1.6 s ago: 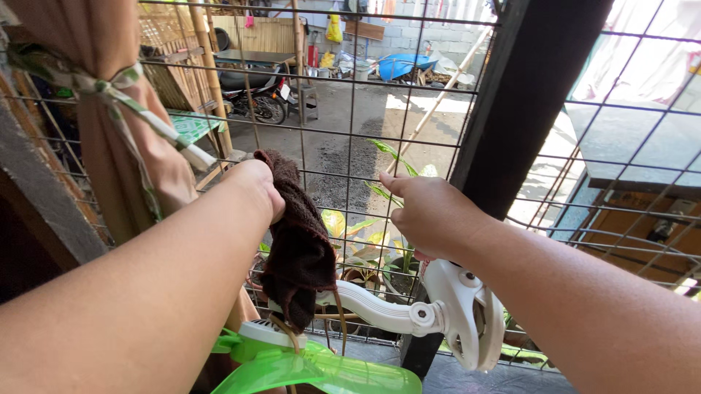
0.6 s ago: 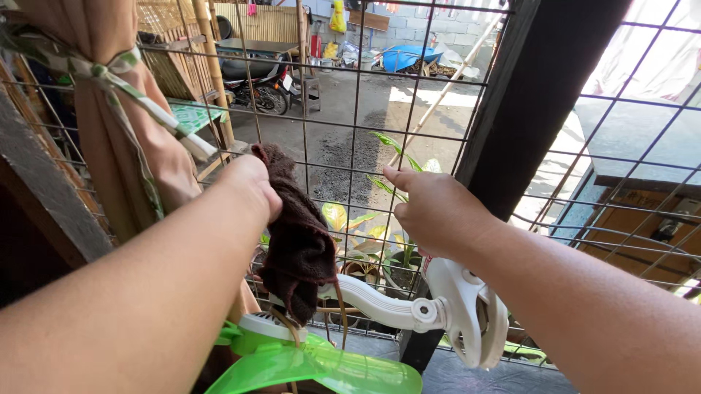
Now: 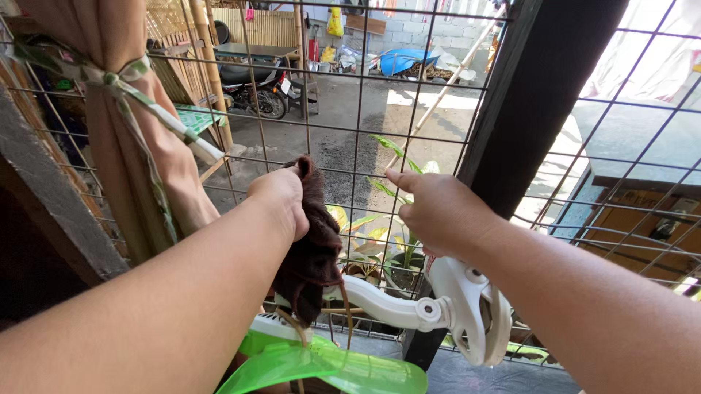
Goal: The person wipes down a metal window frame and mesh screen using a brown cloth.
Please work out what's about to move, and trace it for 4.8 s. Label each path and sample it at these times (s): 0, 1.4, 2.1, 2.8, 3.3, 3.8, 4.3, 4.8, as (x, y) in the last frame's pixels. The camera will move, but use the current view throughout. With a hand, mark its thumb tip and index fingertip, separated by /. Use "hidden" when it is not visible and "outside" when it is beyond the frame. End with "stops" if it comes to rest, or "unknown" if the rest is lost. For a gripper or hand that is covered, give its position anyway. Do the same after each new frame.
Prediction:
dark brown cloth: (313, 243) (362, 300) (356, 288) (360, 286) (373, 285) (379, 283) (379, 288) (383, 290)
left hand: (297, 180)/(305, 175) (316, 202)/(316, 200) (319, 204)/(301, 200) (322, 198)/(305, 199) (320, 196)/(305, 199) (318, 196)/(305, 201) stops
right hand: (398, 210)/(387, 170) (433, 216)/(410, 228) (387, 230)/(387, 226) (375, 235)/(380, 225) (381, 233)/(397, 236) (404, 239)/(415, 240) (409, 258)/(429, 251) (409, 255)/(425, 253)

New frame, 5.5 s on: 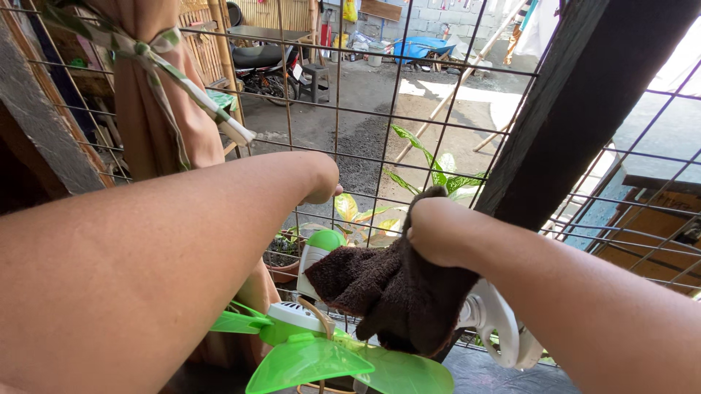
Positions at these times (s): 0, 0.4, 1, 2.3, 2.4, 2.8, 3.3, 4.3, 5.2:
dark brown cloth: (401, 282) (410, 280) (362, 247) (391, 272) (392, 266) (395, 265) (393, 270) (389, 270) (366, 228)
left hand: (327, 183)/(320, 192) (316, 199)/(311, 212) (342, 144)/(362, 155) (436, 192)/(421, 193) (435, 183)/(423, 185) (436, 190)/(423, 193) (434, 198)/(424, 197) (428, 204)/(417, 203) (394, 138)/(392, 145)
right hand: (415, 233)/(427, 231) (426, 232)/(424, 234) (501, 184)/(486, 181) (521, 178)/(564, 160) (520, 178)/(563, 160) (517, 182)/(554, 170) stops

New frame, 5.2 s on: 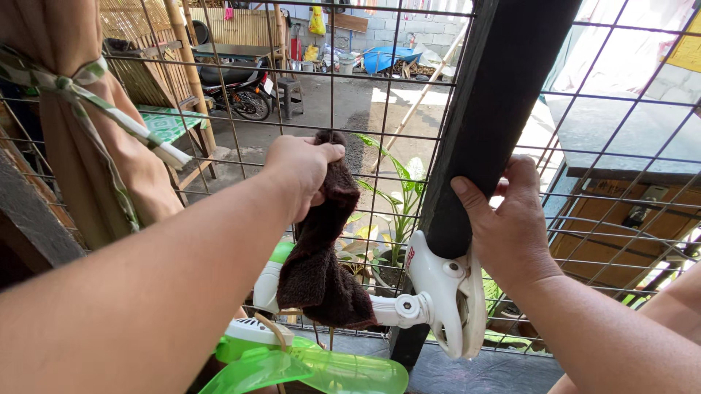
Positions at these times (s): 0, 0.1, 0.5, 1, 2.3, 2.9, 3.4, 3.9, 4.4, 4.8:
dark brown cloth: (322, 235) (319, 233) (320, 238) (317, 238) (295, 241) (295, 246) (297, 250) (298, 255) (269, 238) (287, 253)
left hand: (342, 147)/(342, 153) (349, 147)/(343, 153) (344, 163)/(332, 164) (337, 166)/(325, 166) (309, 173)/(303, 171) (323, 175)/(314, 170) (328, 173)/(316, 167) (318, 172)/(319, 175) (190, 133)/(182, 145) (292, 162)/(280, 162)
right hand: (454, 184)/(486, 169) (451, 184)/(485, 170) (455, 187)/(485, 171) (467, 198)/(502, 161) (381, 206)/(368, 173) (371, 207)/(365, 165) (371, 208)/(367, 165) (372, 210)/(366, 167) (369, 206)/(366, 161) (373, 206)/(368, 161)

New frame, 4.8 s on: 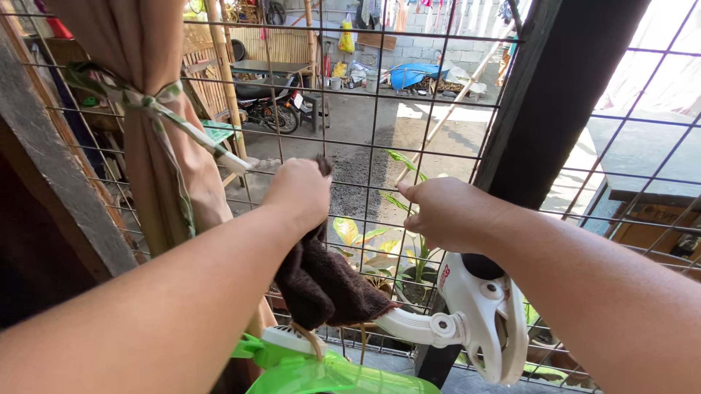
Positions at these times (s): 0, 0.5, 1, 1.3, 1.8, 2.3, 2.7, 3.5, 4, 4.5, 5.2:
dark brown cloth: (319, 268) (313, 274) (306, 270) (311, 273) (316, 276) (316, 278) (296, 266) (315, 274) (318, 276) (331, 255) (318, 258)
left hand: (327, 180)/(315, 179) (301, 196)/(301, 194) (297, 192)/(299, 189) (307, 193)/(304, 194) (309, 197)/(307, 192) (312, 190)/(310, 189) (285, 180)/(290, 176) (309, 190)/(312, 187) (313, 192)/(312, 188) (328, 176)/(331, 175) (314, 186)/(319, 186)

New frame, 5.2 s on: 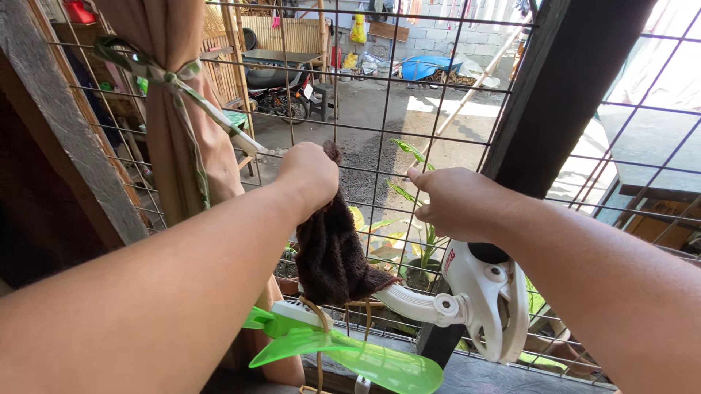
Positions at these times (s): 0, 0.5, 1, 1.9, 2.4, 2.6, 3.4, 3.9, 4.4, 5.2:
dark brown cloth: (331, 243) (336, 260) (339, 263) (342, 266) (346, 270) (327, 252) (374, 246) (364, 258) (366, 257) (372, 237)
left hand: (329, 173)/(333, 174) (348, 188)/(352, 186) (359, 185)/(363, 183) (356, 184)/(354, 184) (362, 198)/(366, 190) (334, 186)/(347, 174) (375, 196)/(378, 189) (371, 189)/(376, 177) (379, 179)/(383, 170) (413, 152)/(419, 144)
right hand: (418, 217)/(412, 169) (419, 217)/(410, 171) (419, 217)/(412, 170) (418, 216)/(410, 172) (416, 217)/(409, 171) (414, 217)/(410, 171) (415, 219)/(408, 170) (420, 220)/(411, 170) (417, 220)/(408, 168) (413, 213)/(412, 196)

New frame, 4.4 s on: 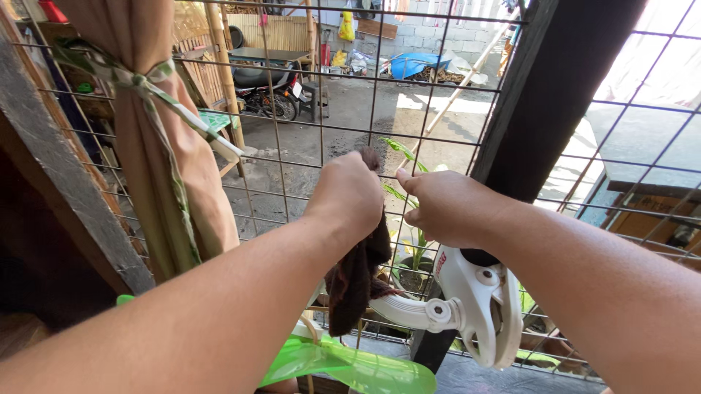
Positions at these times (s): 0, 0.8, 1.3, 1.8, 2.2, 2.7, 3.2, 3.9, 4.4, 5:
dark brown cloth: (357, 260) (363, 239) (369, 247) (406, 246) (413, 246) (414, 265) (420, 269) (432, 257) (434, 257) (675, 299)
left hand: (370, 180)/(373, 170) (404, 151)/(411, 143) (392, 161)/(392, 134) (411, 189)/(399, 136) (415, 176)/(406, 124) (420, 181)/(430, 132) (427, 178)/(440, 132) (438, 191)/(462, 137) (441, 187)/(458, 139) (592, 226)/(574, 206)
right hand: (409, 221)/(399, 168) (405, 215)/(403, 197) (453, 185)/(437, 185) (536, 169)/(563, 132) (500, 186)/(533, 124) (503, 192)/(542, 130) (504, 193)/(543, 135) (503, 197)/(541, 141) (522, 201)/(547, 139) outside

